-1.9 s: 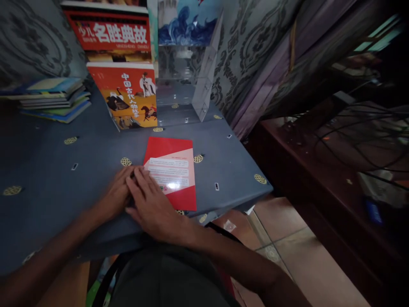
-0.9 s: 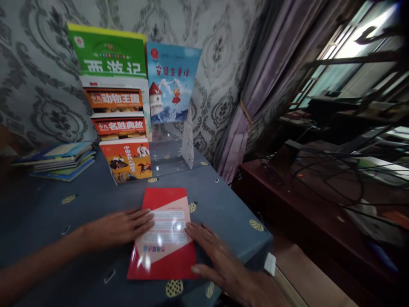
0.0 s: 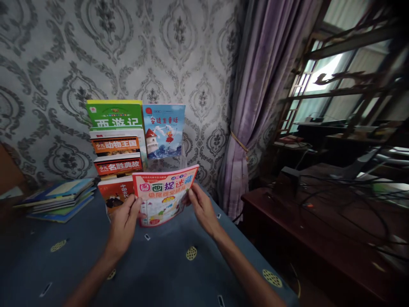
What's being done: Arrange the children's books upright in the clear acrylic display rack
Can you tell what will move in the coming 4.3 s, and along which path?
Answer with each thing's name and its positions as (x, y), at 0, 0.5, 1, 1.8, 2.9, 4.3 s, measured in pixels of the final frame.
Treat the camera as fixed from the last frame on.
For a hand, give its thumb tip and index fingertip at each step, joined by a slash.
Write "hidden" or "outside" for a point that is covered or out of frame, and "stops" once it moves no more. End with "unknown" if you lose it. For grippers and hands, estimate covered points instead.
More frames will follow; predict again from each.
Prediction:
red picture puzzle book: (164, 199) (173, 131) (175, 140) (170, 142) (169, 148) (171, 149)
left hand: (141, 199)/(140, 210) (148, 127)/(149, 136) (156, 137)/(156, 143) unknown
right hand: (187, 189)/(180, 186) (199, 127)/(192, 128) (196, 140)/(190, 137) (189, 138)/(184, 138) (185, 145)/(181, 145) (183, 146)/(182, 146)

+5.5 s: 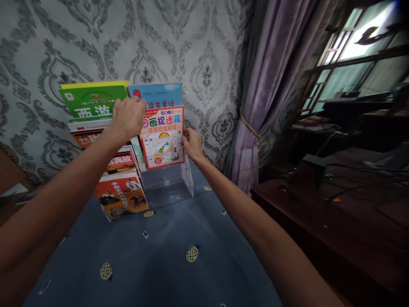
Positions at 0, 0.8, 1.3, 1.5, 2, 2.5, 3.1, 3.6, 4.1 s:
left hand: (143, 112)/(146, 111) (140, 113)/(142, 107) (141, 117)/(143, 111) (142, 120)/(144, 115) (144, 128)/(145, 124) (126, 160)/(134, 150) (72, 194)/(64, 185) (79, 193)/(75, 189) unknown
right hand: (183, 136)/(179, 133) (182, 137)/(183, 131) (183, 139)/(185, 131) (184, 140)/(186, 130) (185, 143)/(184, 136) (183, 163)/(184, 161) (141, 241)/(143, 245) stops

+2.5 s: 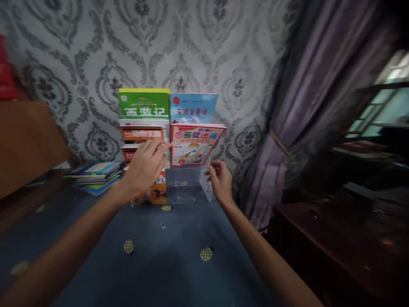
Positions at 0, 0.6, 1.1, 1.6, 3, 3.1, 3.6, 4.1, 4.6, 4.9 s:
blue carp storybook: (95, 169) (95, 169) (81, 170) hidden (78, 250) (74, 251) (68, 256) (80, 253) (80, 254) (80, 258)
left hand: (163, 155)/(170, 148) (105, 177)/(100, 168) (109, 178)/(106, 174) unknown
right hand: (208, 167)/(208, 165) (162, 230)/(161, 234) (161, 229)/(163, 234) (160, 230)/(163, 235) (149, 240)/(152, 240) (135, 243)/(139, 242) (87, 247)/(86, 239) (98, 239)/(103, 227) (95, 241)/(101, 228) (96, 243)/(99, 231)

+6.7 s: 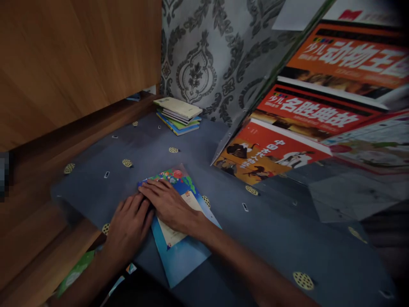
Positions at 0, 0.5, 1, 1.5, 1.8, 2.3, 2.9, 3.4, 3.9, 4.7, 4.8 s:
blue carp storybook: (178, 223) (178, 223) (178, 223) (178, 223) (179, 219) (174, 211) (174, 206) stops
left hand: (150, 207)/(150, 202) (151, 206)/(152, 199) (152, 207)/(154, 195) (156, 212)/(156, 195) (156, 208)/(158, 191) (158, 187)/(164, 175) (195, 181)/(203, 177) (198, 186)/(205, 184) (196, 207)/(209, 206) (189, 251)/(211, 252) (188, 255)/(206, 256)
right hand: (150, 201)/(137, 189) (151, 198)/(141, 187) (161, 191)/(162, 174) (166, 186)/(168, 171) (171, 184)/(174, 171) (189, 188)/(190, 174) (212, 178)/(206, 162) (211, 177)/(202, 167) (208, 178)/(201, 169) (205, 180)/(199, 171) (205, 180)/(199, 171)

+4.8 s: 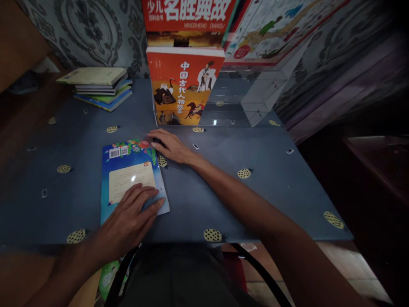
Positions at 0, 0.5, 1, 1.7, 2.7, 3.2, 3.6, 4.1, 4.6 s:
blue carp storybook: (132, 180) (132, 180) (132, 180) (132, 180) (131, 181) (138, 198) (143, 226) (127, 226) (131, 179)
left hand: (152, 210)/(167, 202) (148, 215)/(166, 209) (152, 217)/(162, 218) (102, 187)/(103, 166) (103, 187)/(110, 172) (109, 204)/(116, 185) (103, 234)/(118, 212) (99, 213)/(115, 191) (114, 190)/(122, 178)
right hand: (150, 143)/(144, 137) (146, 155)/(142, 142) (146, 192)/(140, 176) (101, 218)/(95, 191) (138, 178)/(135, 161) (161, 249)/(148, 205) (181, 241)/(155, 237) (179, 240)/(149, 235) (143, 111)/(152, 128)

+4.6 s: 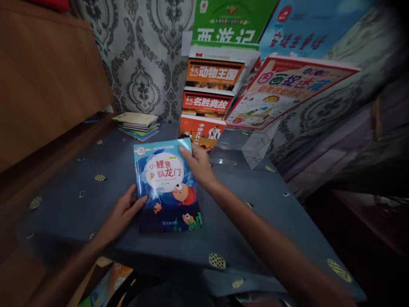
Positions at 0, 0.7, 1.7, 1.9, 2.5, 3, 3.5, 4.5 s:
blue carp storybook: (167, 185) (161, 196) (164, 194) stops
left hand: (148, 194)/(149, 189) (142, 188)/(144, 182) (162, 185)/(166, 181) (173, 173)/(178, 170) (172, 168)/(178, 165) (170, 168)/(176, 164) (184, 212)/(193, 209) (179, 214)/(188, 212)
right hand: (178, 147)/(179, 157) (143, 179)/(140, 172) (170, 163)/(163, 160) (174, 157)/(166, 155) (185, 188)/(174, 186) (181, 167)/(172, 165) (181, 166)/(173, 165) (183, 230)/(180, 196)

